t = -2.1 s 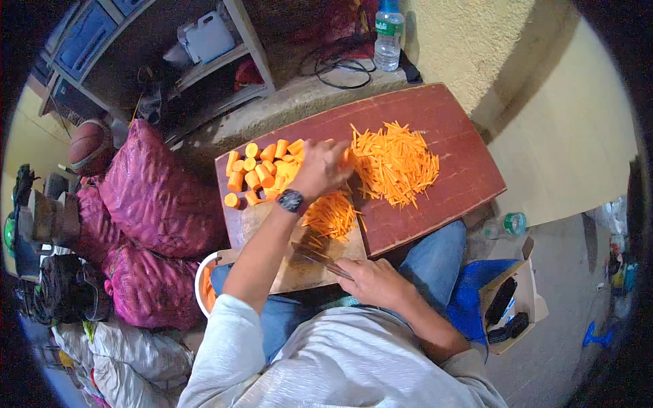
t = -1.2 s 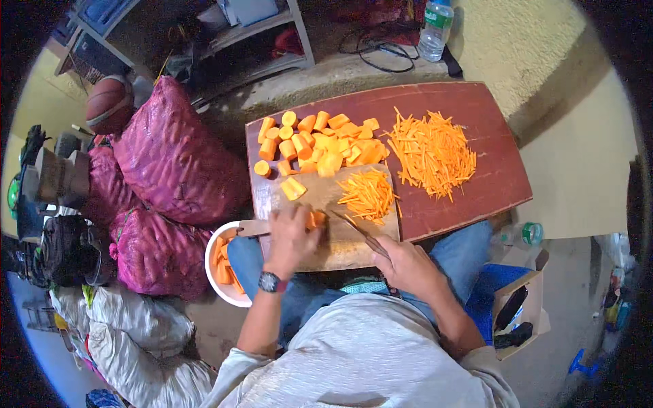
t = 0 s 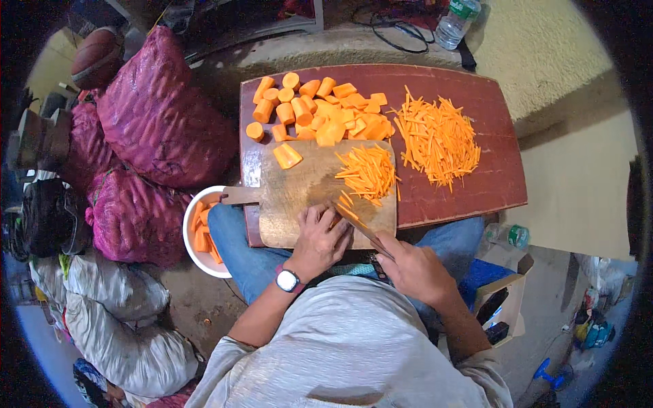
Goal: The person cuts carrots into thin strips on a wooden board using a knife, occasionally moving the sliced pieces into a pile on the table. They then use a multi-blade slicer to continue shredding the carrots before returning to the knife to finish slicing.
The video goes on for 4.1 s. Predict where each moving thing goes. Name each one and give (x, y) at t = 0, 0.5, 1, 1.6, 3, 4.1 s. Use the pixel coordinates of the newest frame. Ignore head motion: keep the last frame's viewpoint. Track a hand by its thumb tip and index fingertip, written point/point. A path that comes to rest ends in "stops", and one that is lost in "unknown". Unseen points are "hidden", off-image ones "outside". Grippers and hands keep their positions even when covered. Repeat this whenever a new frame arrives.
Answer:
kitchen knife with wooden handle: (362, 228) (362, 230) (360, 227) (359, 230) (341, 217) (344, 227)
left hand: (346, 236)/(349, 220) (346, 232)/(348, 215) (346, 233)/(348, 215) (343, 231)/(345, 216) (336, 235)/(342, 215) (333, 234)/(336, 217)
right hand: (380, 260)/(382, 237) (374, 258)/(376, 237) (375, 257)/(376, 238) (370, 255)/(370, 232) (358, 244)/(360, 226) (358, 256)/(360, 235)

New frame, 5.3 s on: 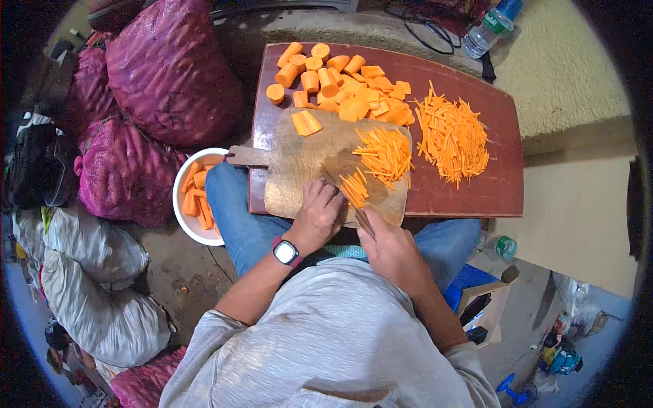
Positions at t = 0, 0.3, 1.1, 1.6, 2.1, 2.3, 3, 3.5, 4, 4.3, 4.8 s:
kitchen knife with wooden handle: (351, 203) (351, 202) (355, 206) (361, 182) (359, 196) (381, 177) (366, 201) (370, 195) (363, 203) (360, 199) (357, 198)
stack of flat carrot slices: (351, 191) (353, 188) (354, 191) (354, 193) (361, 181) (376, 163) hidden hidden hidden hidden hidden
stack of flat carrot slices: (306, 122) (306, 122) (306, 122) (306, 122) (306, 122) (306, 122) (308, 127) (326, 164) (336, 173) (342, 179) (352, 189)
left hand: (341, 211)/(346, 195) (339, 213)/(345, 197) (339, 215)/(345, 196) (338, 208)/(340, 199) (337, 205)/(335, 203) (339, 204)/(337, 202) (311, 137)/(309, 118) (328, 171)/(323, 154) (351, 207)/(348, 192) stops
right hand: (364, 233)/(366, 213) (362, 230)/(364, 212) (363, 235)/(367, 212) (373, 215)/(373, 198) (378, 225)/(379, 205) (392, 203)/(393, 184) (377, 229)/(380, 210) (379, 224)/(379, 208) (375, 238)/(378, 214) (370, 233)/(374, 207) (366, 223)/(367, 200)

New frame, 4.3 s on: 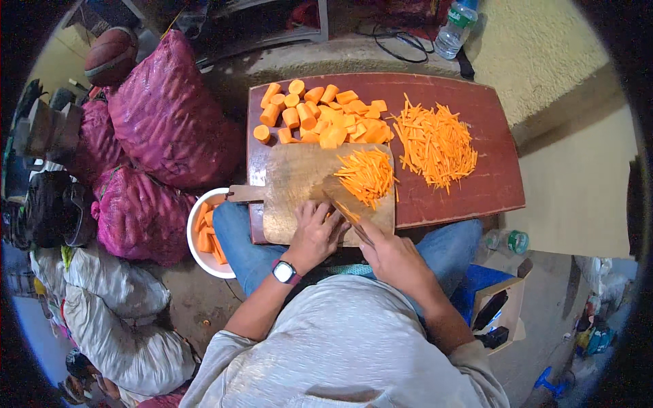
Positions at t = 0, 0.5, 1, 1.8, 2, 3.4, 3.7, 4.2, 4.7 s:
kitchen knife with wooden handle: (349, 218) (344, 218) (352, 228) (342, 222) (347, 227) (345, 228) (339, 227) (333, 224) (334, 223)
stack of flat carrot slices: (329, 202) (340, 210) (341, 214) (340, 210) stops
left hand: (345, 227)/(342, 213) (342, 227)/(340, 212) (340, 229)/(340, 215) (333, 232)/(339, 213) stops
right hand: (363, 249)/(364, 224) (356, 240)/(354, 218) (361, 253)/(363, 233) (355, 247)/(355, 226) (358, 252)/(358, 233) (355, 253)/(354, 232) (345, 248)/(344, 228) stops

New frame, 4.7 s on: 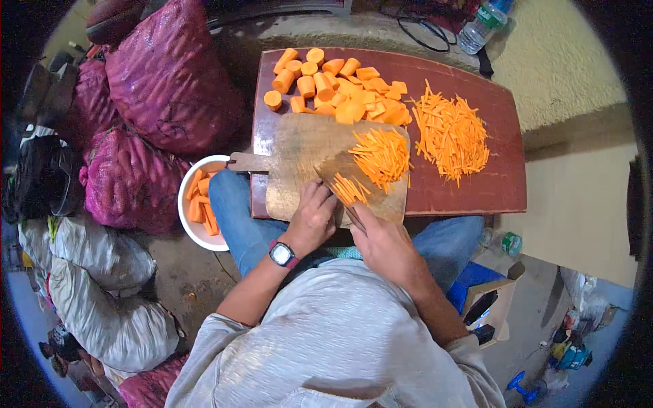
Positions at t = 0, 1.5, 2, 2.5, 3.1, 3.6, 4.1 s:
kitchen knife with wooden handle: (344, 204) (344, 203) (355, 197) (370, 191) (382, 198) (357, 205) (344, 210)
stack of flat carrot slices: (348, 190) (349, 190) (361, 183) hidden hidden hidden hidden
left hand: (335, 214)/(342, 196) (331, 210)/(335, 202) (331, 204)/(330, 204) (349, 175)/(341, 160) (383, 181)/(382, 147) (359, 132)/(353, 114) (352, 108)/(350, 92)
right hand: (355, 234)/(357, 210) (356, 229)/(356, 207) (372, 226)/(373, 204) (384, 226)/(386, 197) (390, 223)/(383, 197) (374, 236)/(371, 213) (356, 242)/(355, 216)

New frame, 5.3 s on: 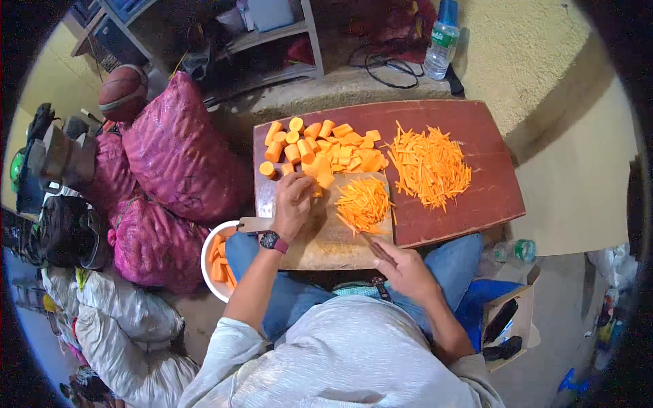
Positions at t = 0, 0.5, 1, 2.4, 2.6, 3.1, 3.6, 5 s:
kitchen knife with wooden handle: (369, 241) (360, 242) (356, 242) (346, 244) (339, 236) (349, 248) (342, 243) (343, 248)
oblong carrot slices: (315, 190) (327, 227) (330, 228) (339, 239) stops
left hand: (312, 194)/(312, 184) (332, 251)/(330, 237) (337, 246)/(333, 233) (334, 251)/(336, 234) (335, 248)/(337, 232) (333, 250)/(334, 234) (332, 249)/(332, 235) (335, 256)/(335, 240)
right hand: (375, 263)/(375, 240) (370, 266)/(369, 244) (368, 263)/(364, 242) (360, 266)/(359, 246) (351, 260)/(350, 241) (359, 271)/(359, 251) (355, 270)/(355, 247) (362, 279)/(363, 259)

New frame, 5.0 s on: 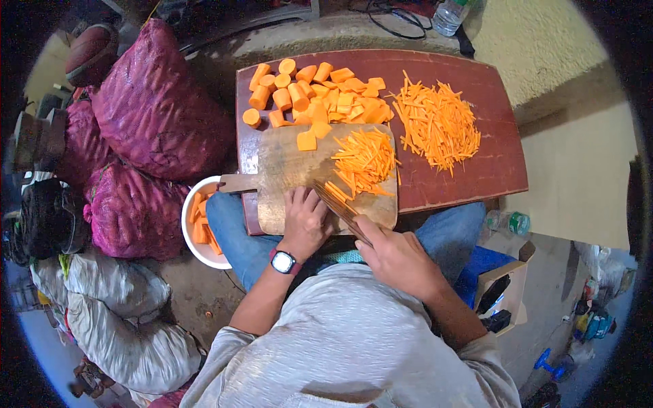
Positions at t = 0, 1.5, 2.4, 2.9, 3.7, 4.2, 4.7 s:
kitchen knife with wooden handle: (342, 211) (341, 212) (350, 202) (375, 192) (357, 211) (353, 210) (350, 221)
oblong carrot slices: (336, 194) (337, 198) (334, 195) (353, 179) hidden hidden hidden
square carrot slice: (306, 141) (306, 141) (306, 141) (308, 141) (320, 180) (328, 204) hidden
left hand: (330, 217)/(330, 200) (326, 209)/(326, 194) (318, 196)/(317, 194) (308, 159)/(302, 140) (305, 145)/(306, 137) (311, 205)/(315, 188) (320, 222)/(325, 204)
right hand: (362, 248)/(364, 224) (351, 233)/(349, 213) (365, 226)/(360, 207) (383, 218)/(382, 194) (370, 237)/(371, 217) (364, 237)/(361, 213) (368, 250)/(366, 227)

